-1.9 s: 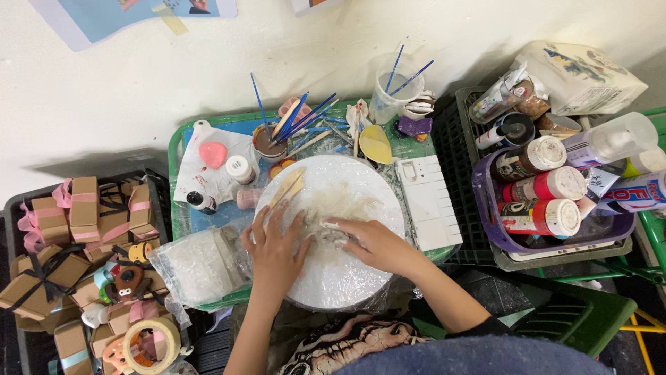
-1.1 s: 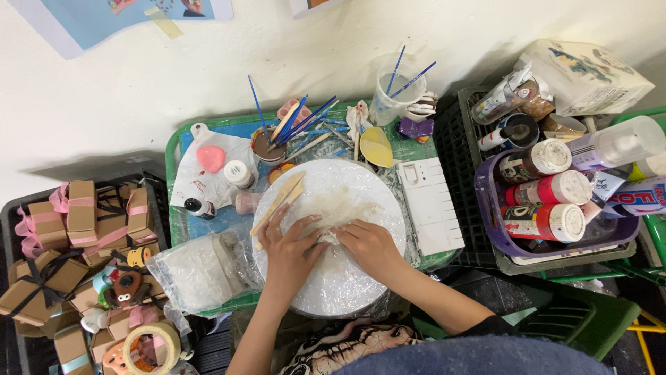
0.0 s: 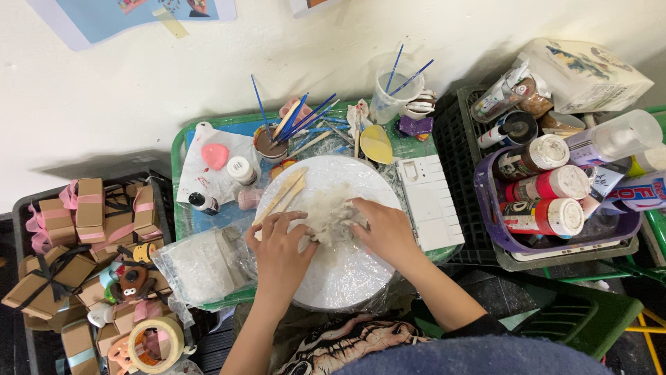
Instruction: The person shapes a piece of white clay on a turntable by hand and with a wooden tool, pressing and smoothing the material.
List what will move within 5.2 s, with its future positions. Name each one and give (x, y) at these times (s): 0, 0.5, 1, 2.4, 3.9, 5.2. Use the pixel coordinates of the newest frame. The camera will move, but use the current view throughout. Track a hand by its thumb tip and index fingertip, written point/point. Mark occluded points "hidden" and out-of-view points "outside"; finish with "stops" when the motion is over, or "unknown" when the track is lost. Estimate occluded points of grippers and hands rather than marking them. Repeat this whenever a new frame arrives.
left hand: (313, 244)/(308, 236) (319, 244)/(315, 235) (319, 245)/(308, 237) (329, 235)/(333, 228) (324, 253)/(317, 233) (303, 252)/(299, 229)
right hand: (353, 226)/(354, 202) (341, 238)/(333, 226) (353, 224)/(346, 215) (346, 234)/(339, 223) (343, 254)/(333, 219) (351, 238)/(345, 200)

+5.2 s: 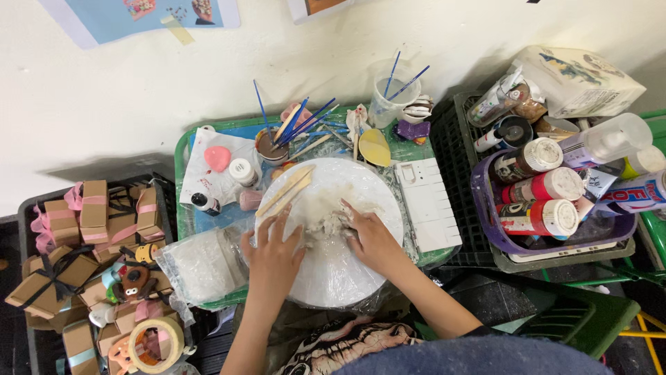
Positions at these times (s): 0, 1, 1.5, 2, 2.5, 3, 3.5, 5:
left hand: (303, 252)/(300, 230) (317, 250)/(314, 235) (320, 249)/(315, 236) (319, 252)/(314, 240) (304, 257)/(302, 249) (300, 257)/(299, 244) (310, 263)/(307, 250) (317, 247)/(317, 236)
right hand: (351, 238)/(344, 201) (348, 239)/(350, 215) (339, 239)/(330, 222) (347, 246)/(331, 221) (344, 241)/(336, 210) (331, 245)/(326, 234) (351, 254)/(340, 224) (335, 247)/(329, 220)

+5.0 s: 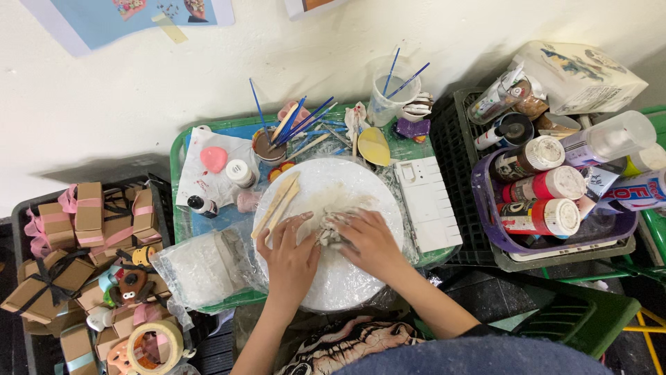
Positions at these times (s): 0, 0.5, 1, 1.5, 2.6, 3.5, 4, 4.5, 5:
white clay lump: (331, 231) (330, 225) (350, 219) (347, 225) (347, 226) (336, 226) stops
left hand: (318, 246)/(317, 236) (316, 259)/(309, 241) (321, 252)/(316, 239) (312, 248)/(304, 234) (313, 248)/(306, 233) (317, 250)/(309, 235) (324, 256)/(313, 239) stops
right hand: (335, 247)/(330, 220) (341, 231)/(332, 212) (370, 216)/(374, 193) (349, 244)/(350, 209) (349, 221)/(349, 211) (341, 239)/(340, 210) (343, 234)/(337, 213) (348, 233)/(339, 214) (344, 253)/(341, 205)

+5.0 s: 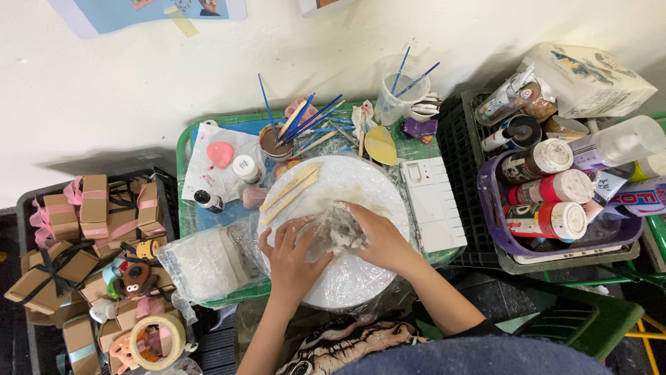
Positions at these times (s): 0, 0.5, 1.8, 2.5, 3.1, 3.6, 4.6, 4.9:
left hand: (330, 255)/(316, 230) (334, 274)/(323, 237) (325, 268)/(317, 243) (342, 257)/(341, 244) (345, 241)/(335, 234) (322, 266)/(313, 242) (326, 246)/(325, 239) (322, 246)/(320, 230)
right hand: (347, 250)/(346, 202) (348, 250)/(341, 204) (354, 265)/(344, 224) (350, 248)/(336, 231) (348, 247)/(338, 206) (375, 219)/(374, 192) (350, 242)/(341, 226) (354, 236)/(347, 210)

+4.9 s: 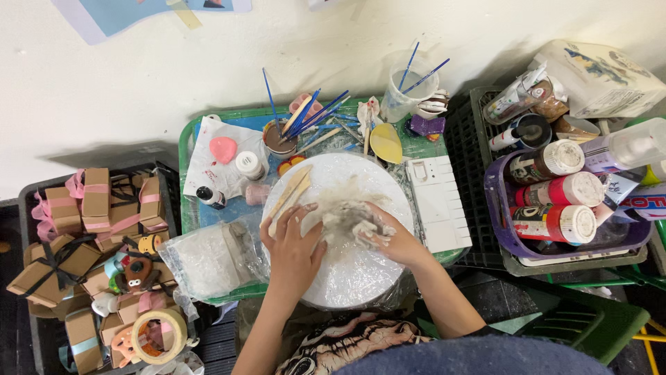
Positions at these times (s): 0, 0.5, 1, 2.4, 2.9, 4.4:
left hand: (324, 245)/(322, 228) (349, 262)/(337, 239) (328, 247)/(321, 237) (327, 252)/(319, 236) (328, 254)/(317, 238) (339, 245)/(331, 233)
right hand: (356, 235)/(349, 208) (355, 224)/(346, 210) (357, 212)/(350, 205) (354, 216)/(347, 206) (356, 223)/(350, 204) (343, 230)/(334, 213)

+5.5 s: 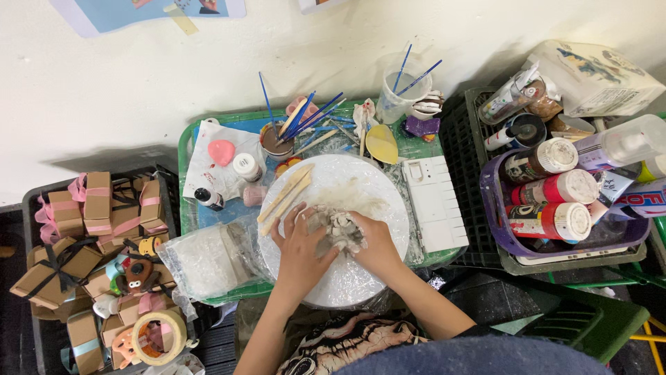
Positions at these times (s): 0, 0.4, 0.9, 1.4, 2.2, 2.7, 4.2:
left hand: (338, 251)/(327, 233) (319, 244)/(318, 237) (321, 242)/(314, 232) (323, 252)/(318, 242) (312, 244)/(308, 224) (337, 254)/(332, 249) (345, 260)/(316, 233)
right hand: (343, 241)/(339, 215) (346, 240)/(338, 218) (354, 237)/(350, 209) (346, 249)/(336, 229) (353, 231)/(364, 209) (353, 253)/(349, 233) (354, 264)/(354, 214)

